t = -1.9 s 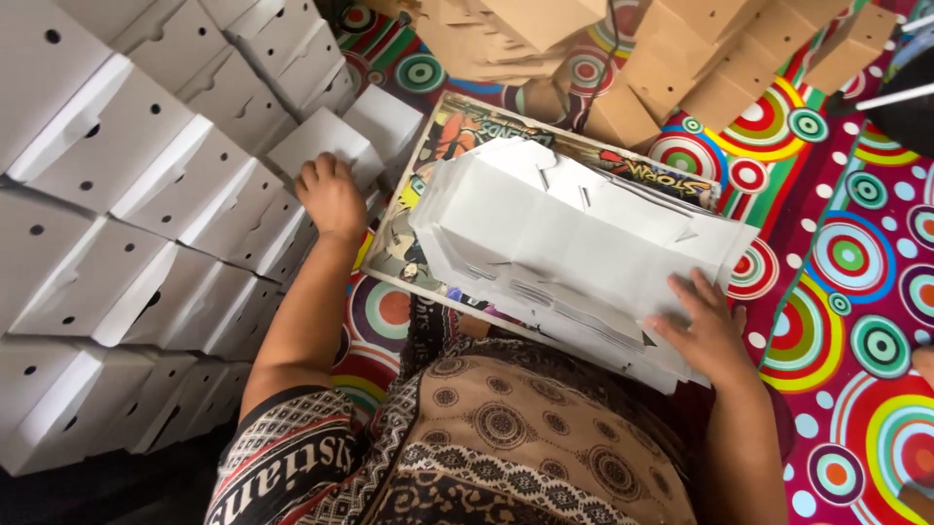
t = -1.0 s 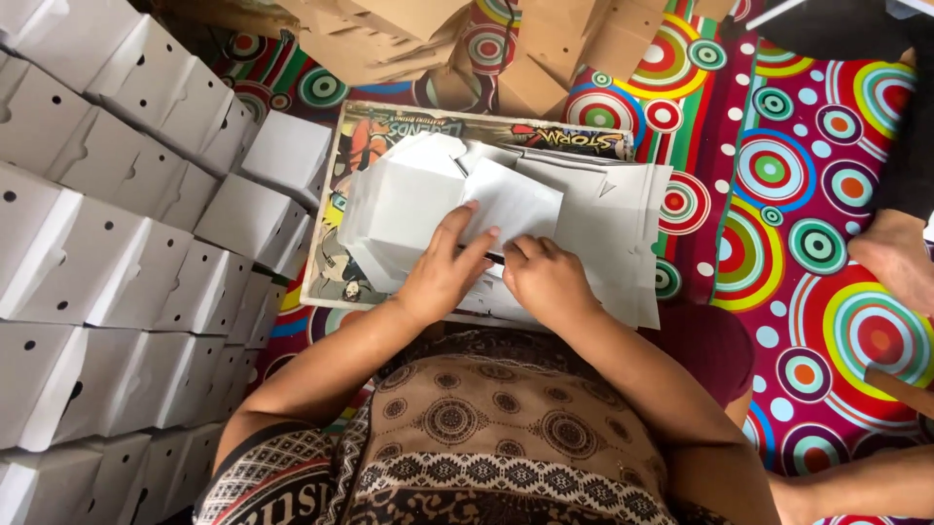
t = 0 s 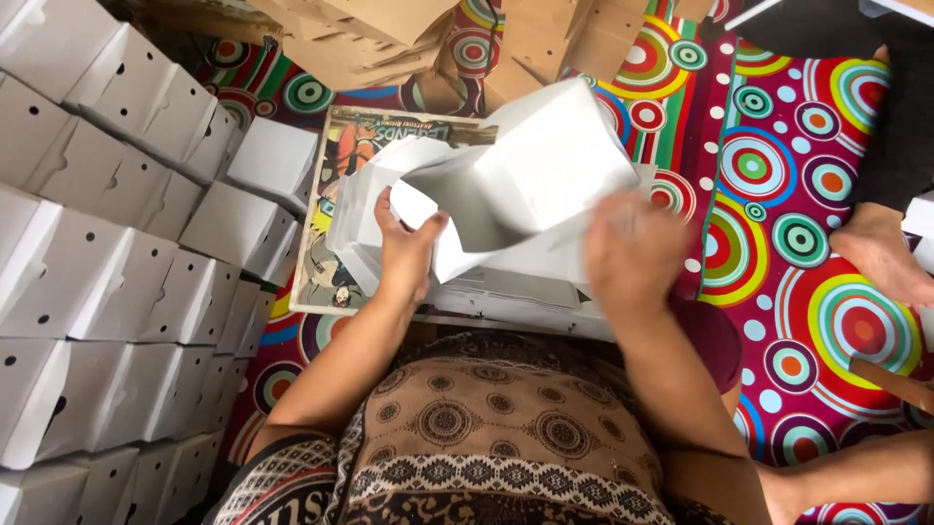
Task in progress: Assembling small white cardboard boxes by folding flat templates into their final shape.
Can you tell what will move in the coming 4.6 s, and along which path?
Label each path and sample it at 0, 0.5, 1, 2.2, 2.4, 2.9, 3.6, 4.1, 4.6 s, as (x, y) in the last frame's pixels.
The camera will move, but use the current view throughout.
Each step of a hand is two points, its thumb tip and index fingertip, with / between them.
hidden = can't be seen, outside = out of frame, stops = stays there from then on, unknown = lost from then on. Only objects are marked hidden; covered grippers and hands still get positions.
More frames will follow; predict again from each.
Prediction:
small white cardboard box: (504, 197) (488, 195) (492, 179) (563, 175) (518, 159) (487, 199) stops
left hand: (444, 212)/(392, 190) (443, 227)/(413, 201) (428, 218)/(398, 207) (526, 279)/(485, 227) (519, 317)/(522, 289) (479, 256)/(483, 252) (492, 252)/(494, 256) (487, 254)/(482, 256) (508, 251)/(502, 252)
right hand: (593, 209)/(594, 207) (510, 259)/(516, 248) (570, 223)/(573, 219) (483, 216)/(506, 199) (514, 249)/(530, 257) (539, 265)/(528, 264) (561, 248)/(561, 250) (581, 253)/(583, 248) (549, 264)/(550, 262)

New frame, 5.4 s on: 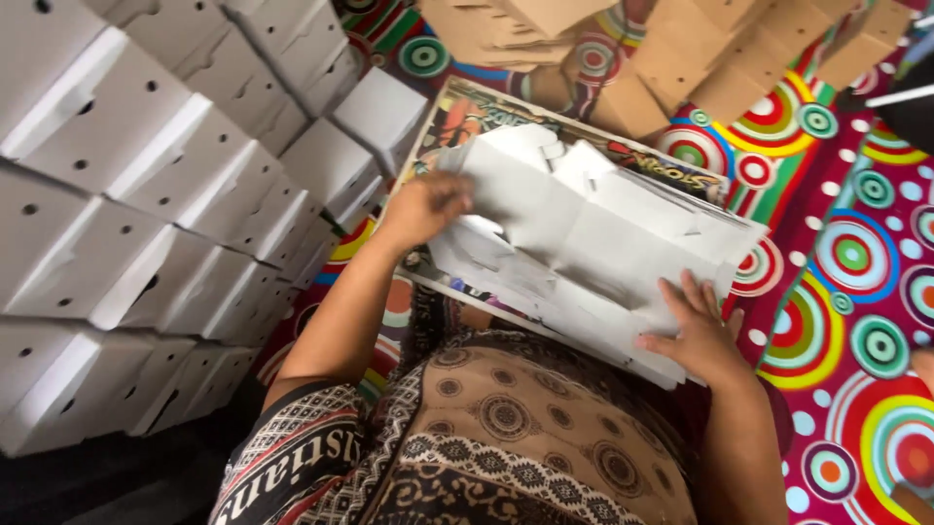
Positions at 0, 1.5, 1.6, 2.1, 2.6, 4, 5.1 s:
small white cardboard box: (576, 233) (749, 273) (749, 273) (749, 273) (749, 273) hidden hidden
small white cardboard box: (328, 168) (600, 213) (607, 214) (610, 223) (548, 207) (622, 214) (636, 169)
left hand: (466, 204)/(462, 196) (573, 259)/(572, 259) (571, 260)/(578, 252) (555, 231)/(512, 159) (510, 195)/(516, 201) (523, 218)/(527, 228) (587, 242)/(543, 211)
right hand: (641, 341)/(662, 282) (581, 268)/(590, 243) (585, 269)/(595, 243) (696, 255)/(686, 255) (655, 246)/(647, 239) (622, 291)/(638, 273) (584, 266)/(601, 251)

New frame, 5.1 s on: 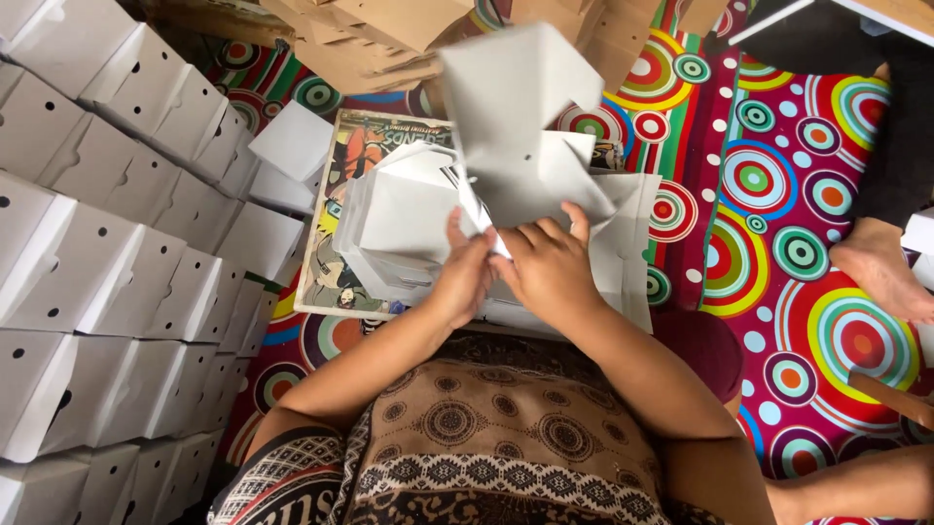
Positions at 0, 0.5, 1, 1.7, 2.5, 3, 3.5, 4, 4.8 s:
small white cardboard box: (518, 153) (504, 190) (516, 196) (504, 209) (483, 230) (490, 236) stops
small white cardboard box: (292, 143) (292, 143) (292, 143) (292, 143) (292, 143) (291, 144) (290, 134) (291, 138) (481, 151)
left hand: (493, 232)/(454, 214) (496, 262)/(500, 252) (494, 244)/(489, 247) (475, 241)/(476, 239) (363, 239)/(366, 225) (306, 185)/(306, 168) (312, 172)/(310, 164) (307, 178)/(306, 167) (429, 198)/(428, 202)
right hand: (494, 255)/(505, 237) (539, 266)/(535, 269) (569, 268)/(578, 255) (572, 271)/(569, 269) (576, 306)/(581, 250) (579, 309)/(591, 256) (582, 308)/(592, 260) (584, 310)/(596, 262) (526, 247)/(527, 219)

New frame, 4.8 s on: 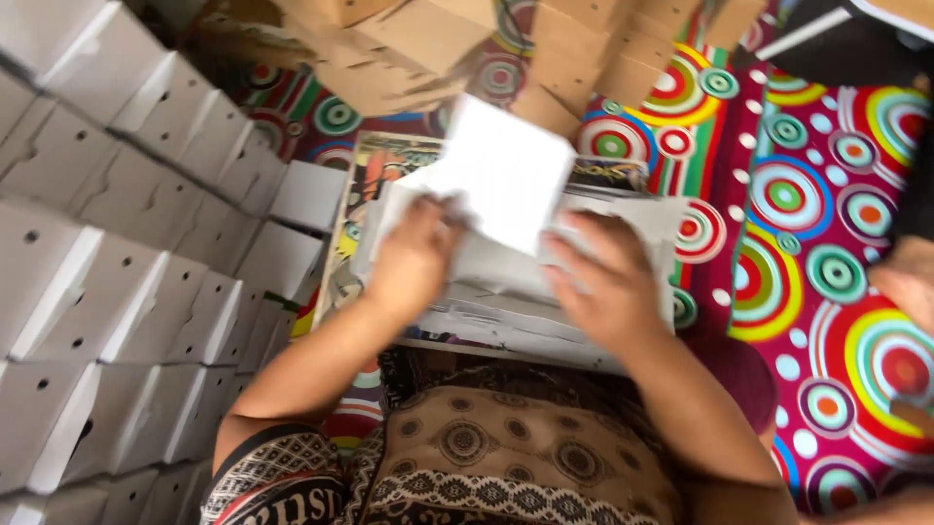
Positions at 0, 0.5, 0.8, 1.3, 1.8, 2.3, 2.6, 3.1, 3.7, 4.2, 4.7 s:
small white cardboard box: (501, 172) (547, 240) (545, 249) (552, 214) (549, 221) (552, 219) (548, 212) (522, 194) (510, 217) (524, 231) (523, 233)
left hand: (451, 218)/(449, 221) (532, 261)/(503, 210) (519, 307)/(492, 199) (481, 225)/(506, 226) (473, 232)/(494, 229) (490, 261)/(510, 240) (485, 259)/(505, 234) (508, 282)/(419, 212) (564, 348)/(577, 318) (527, 275)/(528, 279) (525, 277)/(527, 278)
right hand: (547, 265)/(547, 237) (586, 252)/(576, 244) (626, 247)/(613, 250) (604, 267)/(603, 258) (564, 270)/(573, 281) (546, 288)/(564, 270) (545, 286)/(566, 274) (578, 284)/(584, 266) (543, 289)/(540, 280) (575, 283)/(575, 284) (580, 291)/(579, 282)

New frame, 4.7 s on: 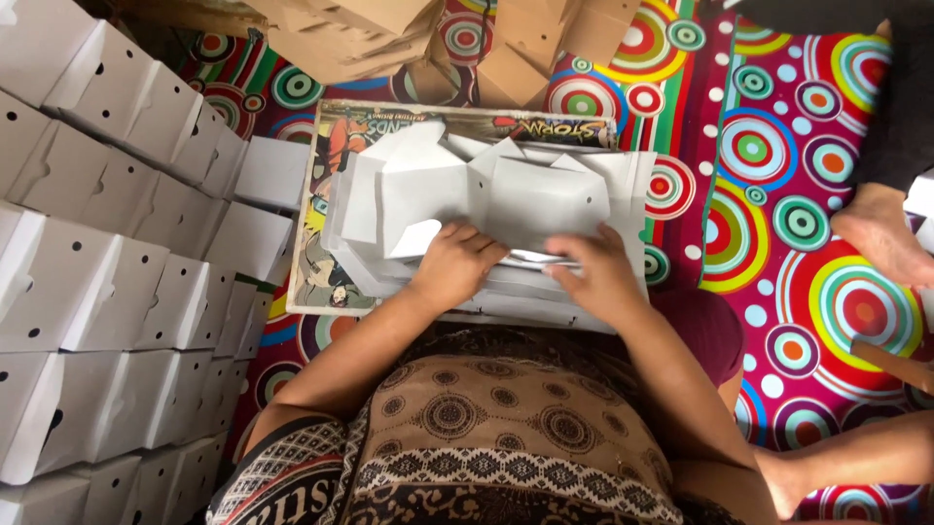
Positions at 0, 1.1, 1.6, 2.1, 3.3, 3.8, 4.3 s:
small white cardboard box: (496, 204) (487, 219) (513, 235) (494, 236) (486, 205) stops
small white cardboard box: (251, 241) (251, 241) (251, 241) (251, 241) (235, 212) (240, 226) (227, 127)
left hand: (499, 249)/(501, 251) (420, 263)/(423, 212) (539, 196)/(556, 162) (542, 187)/(549, 165) (275, 230)/(275, 223) (279, 237)/(275, 237) (230, 152)/(218, 142)
right hand: (556, 261)/(554, 252) (594, 291)/(585, 236) (601, 180)/(601, 175) (618, 187)/(635, 170) (567, 261)/(586, 201) (568, 262)/(586, 203) (575, 240)/(587, 195)

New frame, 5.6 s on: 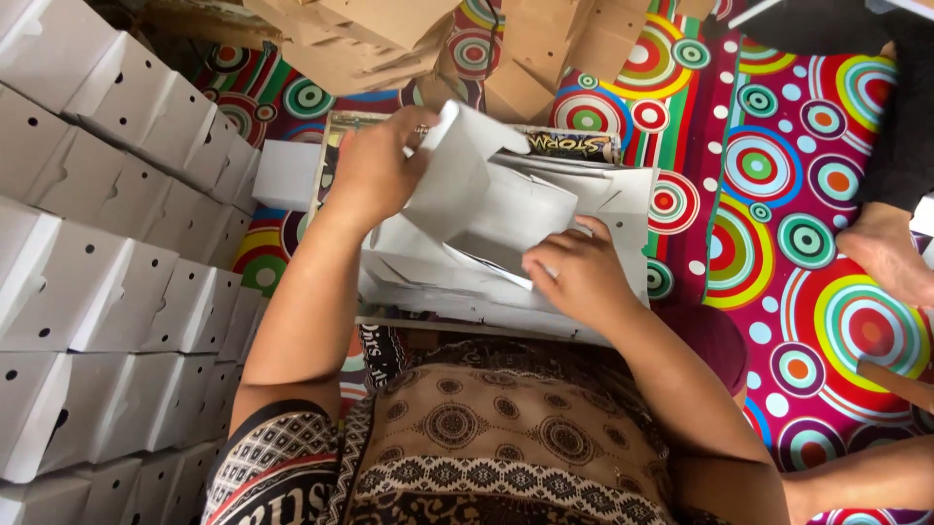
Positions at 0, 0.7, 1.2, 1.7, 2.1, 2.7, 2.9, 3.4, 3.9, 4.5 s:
small white cardboard box: (489, 197) (477, 212) (478, 243) (478, 260) (488, 256) (450, 201) (448, 205) (449, 210) (462, 208) (462, 211)
left hand: (422, 155)/(434, 126) (395, 191)/(407, 172) (477, 177)/(476, 181) (475, 204)/(475, 208) (471, 199)/(470, 199) (497, 234)/(498, 216) (490, 265)/(499, 233) (480, 254)/(491, 245) (491, 246)/(499, 240) (503, 245)/(505, 250)
right hand: (530, 262)/(533, 263) (547, 195)/(545, 194) (521, 183)/(520, 182) (541, 208)/(538, 214) (617, 171)/(610, 172) (554, 222)/(550, 212) (534, 245)/(528, 235) (518, 228)/(516, 236) (544, 229)/(551, 238) (537, 243)/(541, 253)

